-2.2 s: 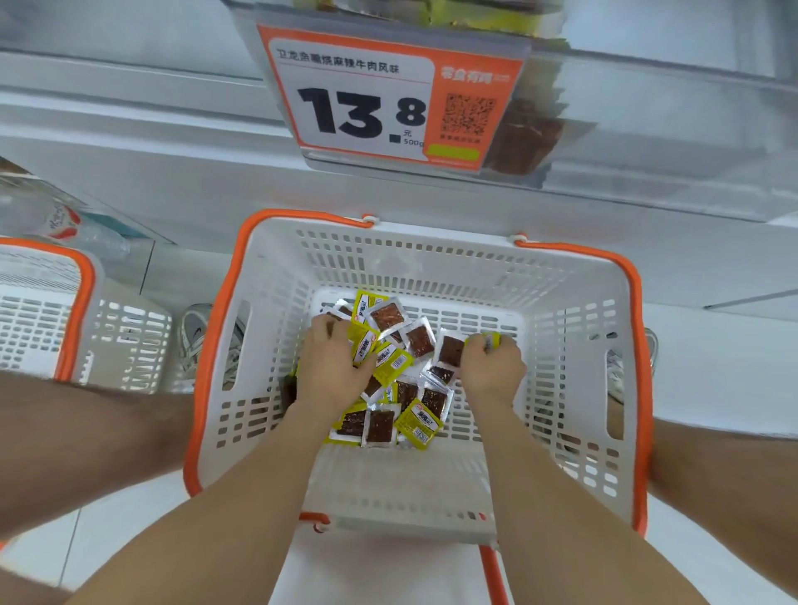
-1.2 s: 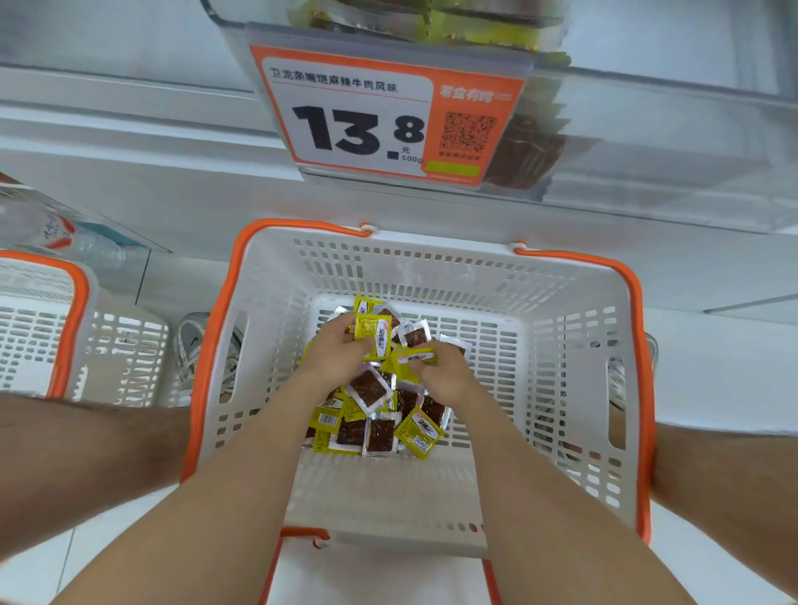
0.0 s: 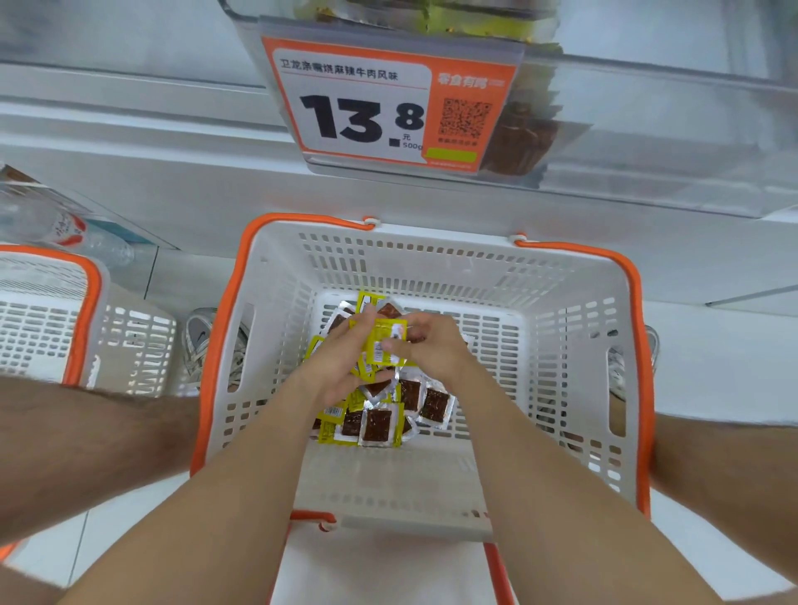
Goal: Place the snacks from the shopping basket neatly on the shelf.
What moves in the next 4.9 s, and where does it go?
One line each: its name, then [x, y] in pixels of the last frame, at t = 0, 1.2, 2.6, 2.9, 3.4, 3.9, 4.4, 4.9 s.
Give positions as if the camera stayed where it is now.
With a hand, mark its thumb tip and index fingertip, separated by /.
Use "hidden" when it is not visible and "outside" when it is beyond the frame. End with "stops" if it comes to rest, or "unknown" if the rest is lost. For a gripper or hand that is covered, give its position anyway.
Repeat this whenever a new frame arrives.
stack of yellow snack packets: [382, 347] [361, 330] [430, 134] outside outside outside outside [554, 2]
left hand: [380, 312]/[390, 322] [357, 312]/[372, 301] unknown
right hand: [382, 346]/[392, 331] [426, 292]/[426, 301] unknown

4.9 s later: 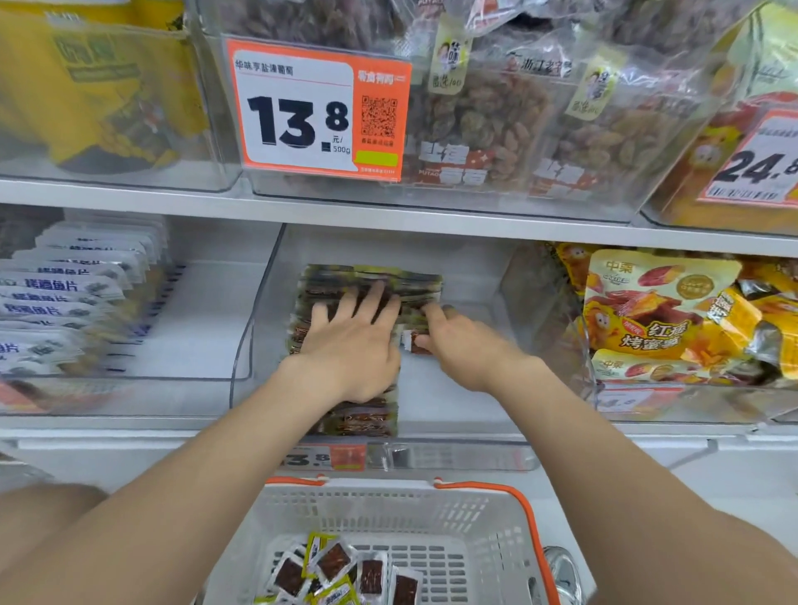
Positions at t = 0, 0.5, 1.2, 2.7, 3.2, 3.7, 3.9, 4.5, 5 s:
stack of yellow snack packets: hidden hidden hidden hidden hidden [325, 590] [338, 600] [370, 561] [353, 551]
left hand: [398, 338]/[393, 292] [402, 346]/[385, 292] [417, 356]/[412, 281] [289, 546]/[309, 534] outside/[315, 580] outside/[323, 595] [298, 604]/[322, 585] [305, 571]/[302, 562] [324, 563]/[339, 533]
right hand: [420, 336]/[432, 317] [418, 335]/[440, 274] [429, 339]/[442, 275] [395, 555]/[389, 554] [338, 604]/[349, 578] outside/[344, 585] outside/[355, 576] [373, 551]/[372, 551] [368, 551]/[358, 546]

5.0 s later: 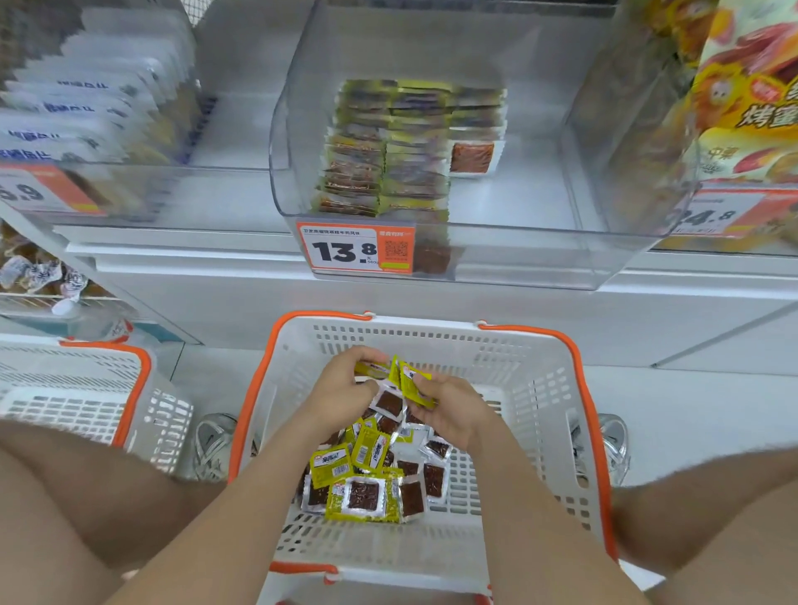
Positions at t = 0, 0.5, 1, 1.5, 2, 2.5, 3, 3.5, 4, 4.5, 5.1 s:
stack of yellow snack packets: [399, 378] [395, 375] [366, 436] [370, 437] [378, 411] [432, 327] [387, 353] [411, 315] [410, 321] [432, 313] [533, 134]
left hand: [373, 383]/[386, 361] [379, 358]/[389, 362] [335, 435]/[335, 432] [339, 468]/[346, 457] [375, 412]/[368, 392] [359, 353]/[368, 340] [368, 340]/[392, 307] [387, 319]/[408, 261] [399, 309]/[442, 293] [426, 308]/[472, 293] [411, 179]/[411, 204]
right hand: [412, 381]/[403, 378] [400, 374]/[393, 373] [377, 445]/[382, 420] [389, 451]/[390, 423] [394, 416]/[380, 410] [442, 338]/[439, 331] [402, 368]/[413, 339] [418, 330]/[430, 303] [382, 385]/[387, 222] [432, 402]/[389, 228] [526, 159]/[551, 111]

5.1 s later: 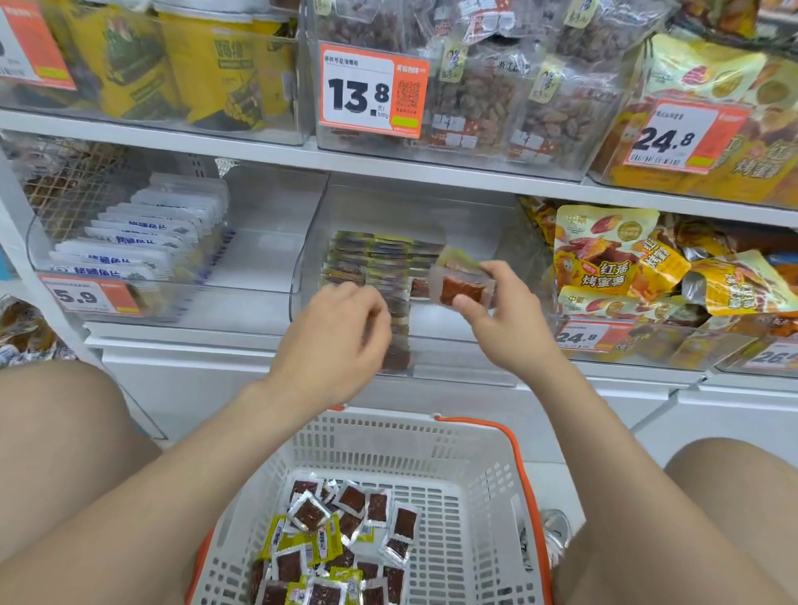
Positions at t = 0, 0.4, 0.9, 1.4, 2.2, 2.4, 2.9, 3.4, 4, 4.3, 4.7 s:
stack of yellow snack packets: [460, 283] [434, 297] [430, 304] stops
stack of yellow snack packets: hidden hidden hidden hidden hidden hidden [341, 529] [356, 538] [373, 541] [369, 541] [362, 500]
left hand: [385, 310]/[383, 324] [413, 334]/[391, 321] [412, 336]/[390, 321] [393, 383]/[378, 383] [295, 510]/[310, 482] [303, 519]/[321, 478] [320, 538]/[328, 511] [340, 578]/[348, 549] [353, 567]/[348, 538] [337, 577]/[340, 549] [340, 518]/[347, 485]
right hand: [456, 299]/[470, 272] [437, 304]/[448, 290] [424, 304]/[444, 314] [454, 291]/[441, 284] [399, 527]/[401, 528] [392, 503]/[386, 484] [364, 547]/[367, 508] [379, 544]/[386, 529] [398, 542]/[398, 545] [393, 540]/[398, 540] [374, 487]/[372, 485]

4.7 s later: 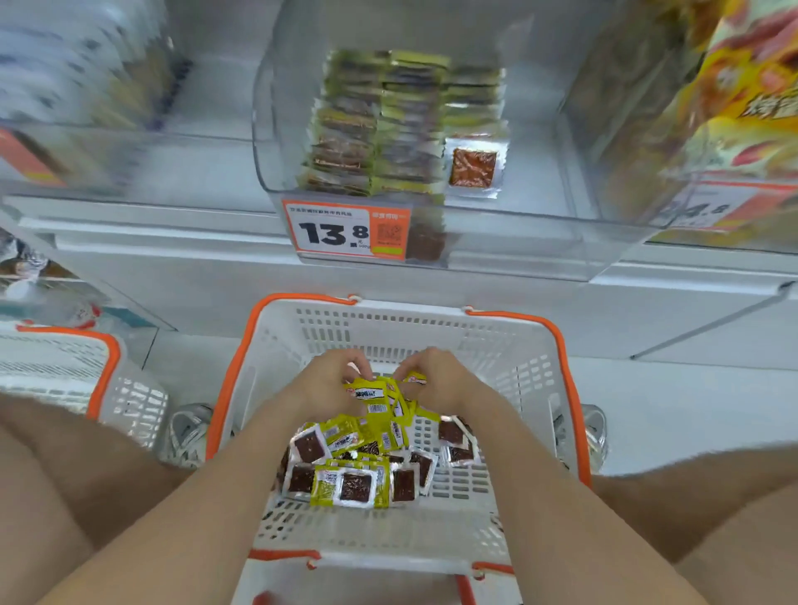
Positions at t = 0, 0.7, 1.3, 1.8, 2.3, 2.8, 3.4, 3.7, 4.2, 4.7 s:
stack of yellow snack packets: [384, 399] [399, 273] [544, 131] [473, 186] [469, 167] [432, 154] [444, 136] [423, 149] [440, 166] [449, 134]
left hand: [361, 418]/[367, 385] [357, 302]/[352, 254] [417, 169]/[440, 94] [446, 135]/[458, 125] [450, 159]/[438, 87] [402, 122]/[409, 78] [396, 139]/[405, 43] [383, 142]/[390, 42] [431, 112]/[442, 60] [478, 129]/[439, 80]
right hand: [397, 386]/[395, 383] [407, 291]/[417, 240] [620, 81]/[652, 46] [512, 174]/[493, 132] [477, 156]/[449, 138] [501, 166]/[485, 163] [525, 143]/[514, 157] [513, 188]/[492, 113] [438, 182]/[490, 54] [430, 202]/[508, 36]

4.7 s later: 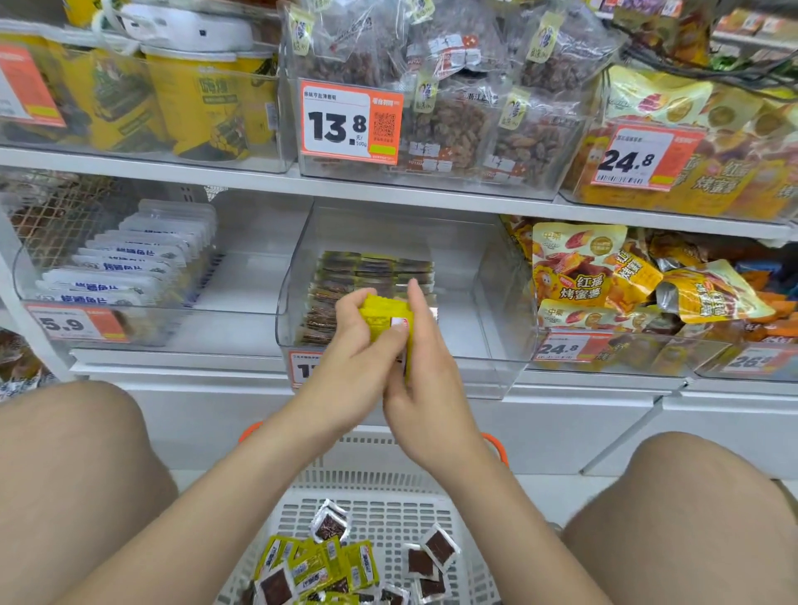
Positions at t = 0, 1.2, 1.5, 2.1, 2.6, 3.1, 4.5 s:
stack of yellow snack packets: [387, 322] [436, 331] [416, 333] stops
left hand: [400, 321]/[382, 294] [385, 331]/[382, 334] [386, 337]/[390, 319] [385, 338]/[384, 334] [383, 391]/[371, 394] [312, 536]/[327, 527] [337, 571]/[346, 553]
right hand: [378, 356]/[410, 283] [434, 336]/[439, 316] [416, 338]/[437, 314] [420, 333]/[426, 336] [422, 341]/[409, 343] [411, 550]/[404, 556] [399, 594]/[390, 566]

